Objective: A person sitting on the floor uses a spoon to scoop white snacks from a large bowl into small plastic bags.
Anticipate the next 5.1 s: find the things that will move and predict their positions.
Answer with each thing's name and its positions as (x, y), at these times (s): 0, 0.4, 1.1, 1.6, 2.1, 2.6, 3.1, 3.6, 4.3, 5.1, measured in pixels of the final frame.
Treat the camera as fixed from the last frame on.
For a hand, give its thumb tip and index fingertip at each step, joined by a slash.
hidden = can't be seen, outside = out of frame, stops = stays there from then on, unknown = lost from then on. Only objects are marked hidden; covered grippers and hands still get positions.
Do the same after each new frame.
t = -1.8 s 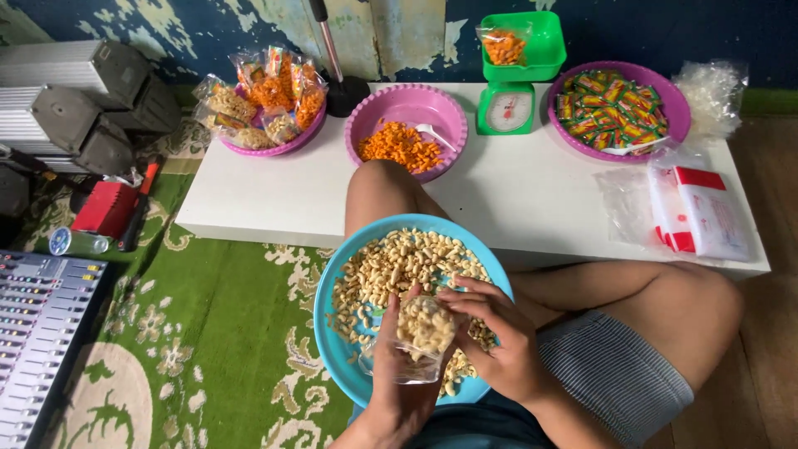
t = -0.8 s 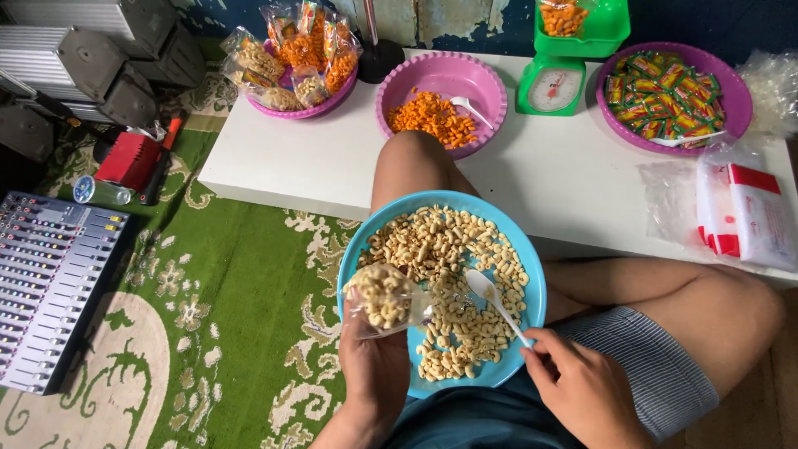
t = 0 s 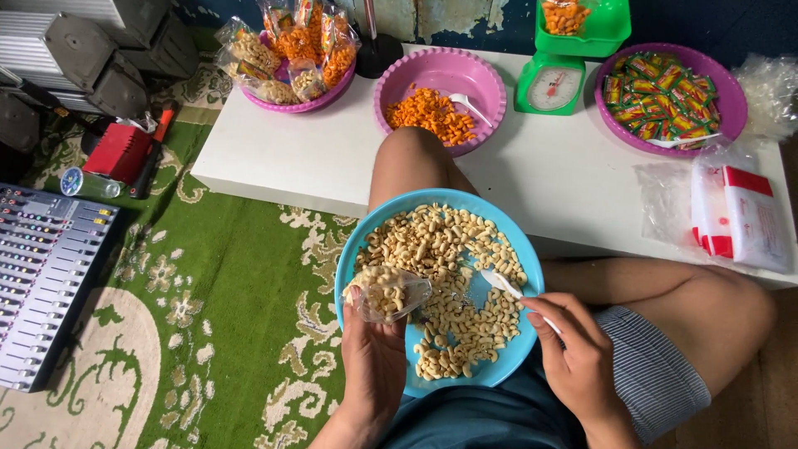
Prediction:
small clear plastic bag of white snacks: (387, 294) (391, 301) (405, 304) (413, 308) (423, 311) (398, 299) (332, 268) (269, 262) (288, 264) (411, 293)
white plastic spoon: (519, 297) (496, 301) (532, 315) (508, 338) (479, 333) (538, 310) (525, 317) (498, 314) (521, 304) (530, 330)
left hand: (364, 298)/(365, 282) (367, 310)/(371, 293) (389, 316)/(378, 289) (409, 315)/(379, 284) (414, 316)/(395, 281) (380, 311)/(363, 278) (322, 292)/(305, 262) (256, 286)/(248, 253) (276, 288)/(266, 252) (411, 309)/(392, 276)
right hand: (533, 317)/(523, 301) (509, 319)/(501, 303) (573, 338)/(564, 324) (543, 359)/(535, 341) (519, 367)/(494, 355) (566, 340)/(559, 327) (539, 323)/(531, 317) (515, 325)/(506, 310) (549, 325)/(540, 308) (567, 355)/(557, 335)

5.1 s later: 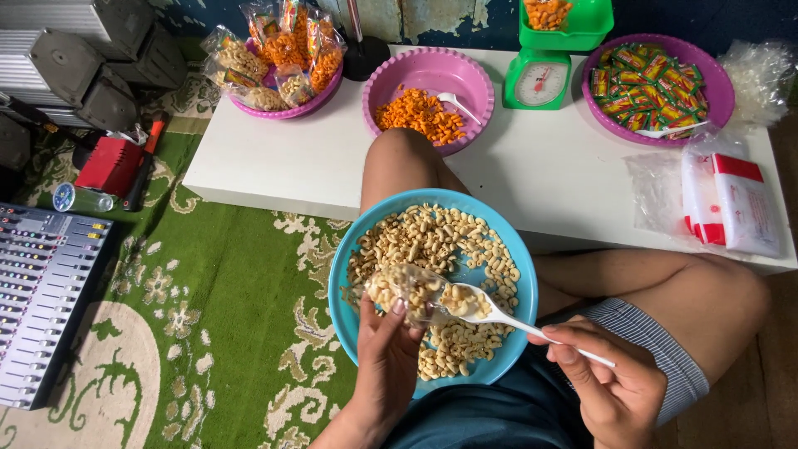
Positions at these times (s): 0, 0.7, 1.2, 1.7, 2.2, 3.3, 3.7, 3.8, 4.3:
small clear plastic bag of white snacks: (403, 293) (430, 310) (401, 296) (280, 273) (244, 279) (245, 281) (309, 277) (333, 276) (405, 292)
white plastic spoon: (521, 326) (476, 333) (516, 318) (532, 268) (525, 264) (507, 285) (517, 295) (523, 303) (511, 327)
left hand: (403, 309)/(384, 277) (421, 317)/(385, 294) (385, 312)/(372, 277) (258, 292)/(266, 260) (217, 300)/(225, 269) (218, 298)/(229, 270) (294, 290)/(294, 263) (326, 291)/(316, 261) (407, 308)/(378, 269)
right hand: (558, 348)/(548, 329) (519, 368)/(496, 360) (554, 356)/(554, 345) (550, 298)/(546, 278) (541, 295)/(536, 277) (533, 306)/(524, 288) (554, 316)/(542, 296) (561, 323)/(550, 304) (549, 350)/(533, 331)

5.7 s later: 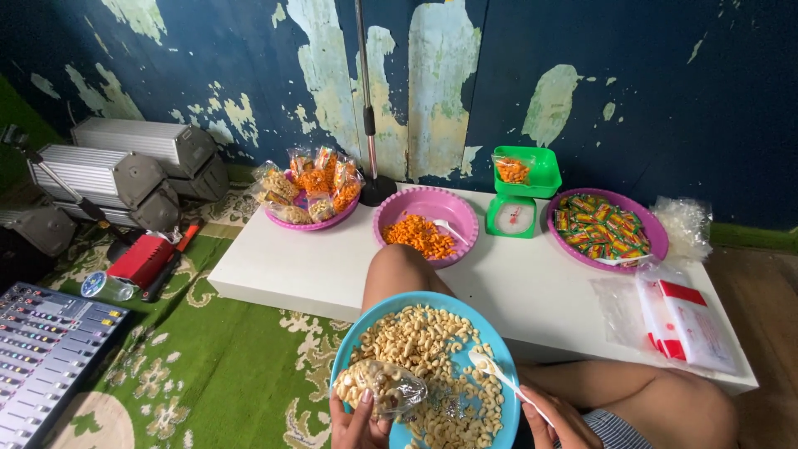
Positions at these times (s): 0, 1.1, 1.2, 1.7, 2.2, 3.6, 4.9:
small clear plastic bag of white snacks: (379, 388) (341, 384) (344, 384) (357, 388) (393, 385) (436, 404) (438, 427)
white plastic spoon: (511, 385) (489, 391) (487, 393) (491, 393) (513, 410) (479, 428) (495, 445)
left hand: (368, 392)/(344, 372) (335, 395)/(314, 382) (336, 395)/(319, 382) (350, 397)/(324, 377) (388, 391)/(369, 363) (416, 412)/(424, 382) (425, 416)/(439, 397)
right hand: (532, 403)/(523, 390) (506, 404)/(503, 398) (502, 404)/(499, 400) (518, 406)/(512, 396) (547, 423)/(548, 415) (513, 443)/(510, 439) outside

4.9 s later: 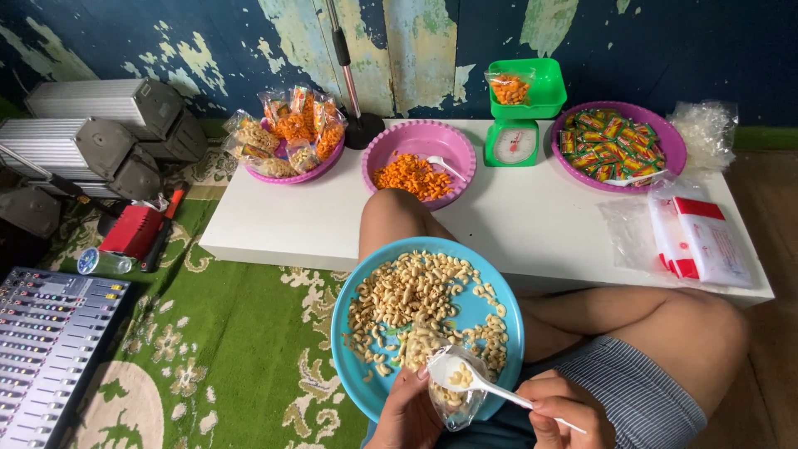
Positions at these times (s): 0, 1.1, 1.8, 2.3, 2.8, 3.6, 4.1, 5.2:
small clear plastic bag of white snacks: (443, 372) (362, 347) (354, 346) (363, 344) (375, 345) (393, 339) (394, 339) (388, 211)
white plastic spoon: (499, 392) (524, 329) (501, 344) (501, 338) (507, 336) (443, 345) (467, 343) (492, 311)
left hand: (428, 363)/(443, 341) (323, 351)/(354, 332) (317, 349)/(345, 332) (325, 346)/(353, 329) (338, 346)/(363, 331) (364, 348)/(378, 329) (358, 347)/(378, 326) (364, 203)/(381, 201)
right hand: (539, 409)/(538, 400) (547, 348)/(544, 342) (521, 350)/(517, 343) (532, 348)/(525, 341) (544, 344)/(536, 340) (483, 381)/(469, 368) (509, 380)/(506, 364) (521, 337)/(514, 319)

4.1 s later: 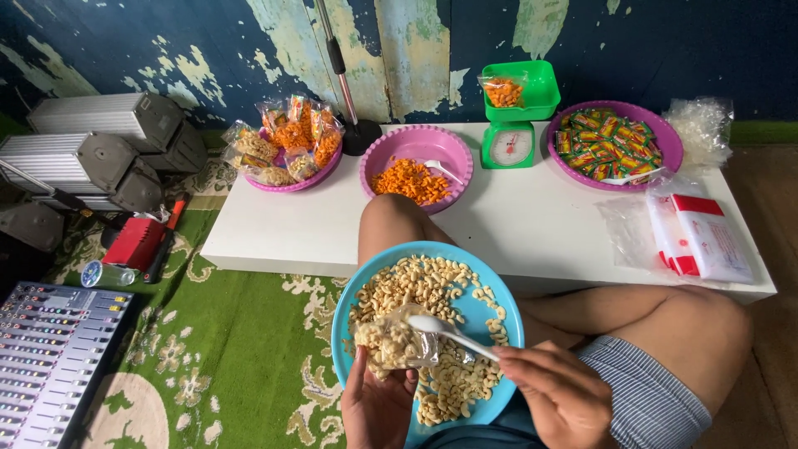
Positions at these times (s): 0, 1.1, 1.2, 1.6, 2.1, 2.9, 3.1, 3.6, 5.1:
small clear plastic bag of white snacks: (395, 340) (386, 214) (385, 215) (385, 217) (386, 217) (363, 242) (364, 276) (390, 345) (444, 369)
white plastic spoon: (466, 342) (492, 310) (497, 304) (479, 282) (479, 287) (483, 299) (485, 299) (500, 306) (485, 374)
left hand: (359, 349)/(379, 328) (362, 206)/(379, 204) (360, 207)/(376, 203) (359, 208)/(374, 204) (360, 209)/(374, 205) (333, 236)/(357, 226) (333, 276)/(359, 258) (360, 344)/(388, 321) (413, 354)/(443, 337)
right hand: (508, 377)/(505, 361) (521, 335)/(514, 317) (523, 327)/(518, 309) (501, 305)/(496, 293) (505, 307)/(498, 300) (501, 309)/(496, 304) (505, 309)/(500, 304) (538, 311)/(527, 305) (522, 365)/(516, 366)

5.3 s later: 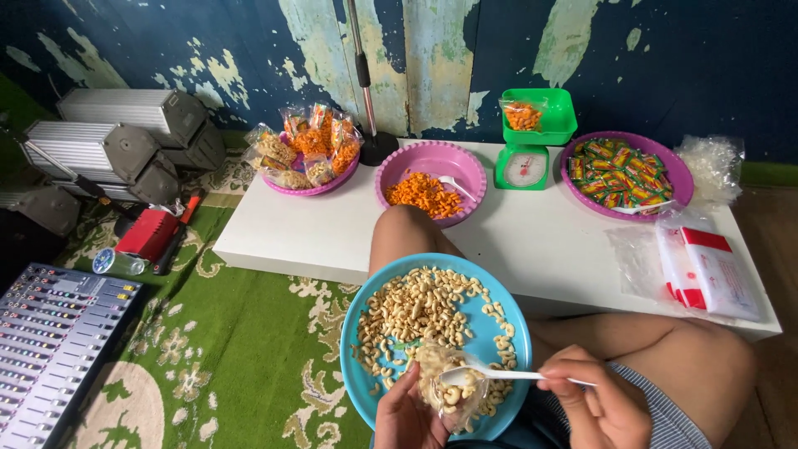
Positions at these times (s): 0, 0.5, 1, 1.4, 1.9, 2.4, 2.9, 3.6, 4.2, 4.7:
small clear plastic bag of white snacks: (450, 382) (407, 361) (409, 364) (411, 364) (414, 365) (424, 366) (432, 370) (399, 359) (405, 359) (408, 359)
white plastic spoon: (509, 374) (528, 361) (519, 375) (510, 370) (518, 361) (522, 357) (478, 374) (515, 355) (500, 353) (513, 344)
left hand: (417, 364)/(447, 351) (379, 359)/(405, 340) (380, 360)/(406, 342) (381, 360)/(409, 343) (385, 360)/(413, 346) (395, 362)/(426, 349) (403, 361)/(439, 352) (374, 358)/(405, 346) stops
right hand: (553, 377)/(546, 374) (557, 367)/(551, 363) (546, 369)/(539, 375) (541, 358)/(532, 367) (556, 353)/(546, 355) (569, 370)/(561, 362) (516, 403)/(512, 403) (540, 361)/(536, 356) (533, 349)/(524, 349) (555, 342)/(544, 342)

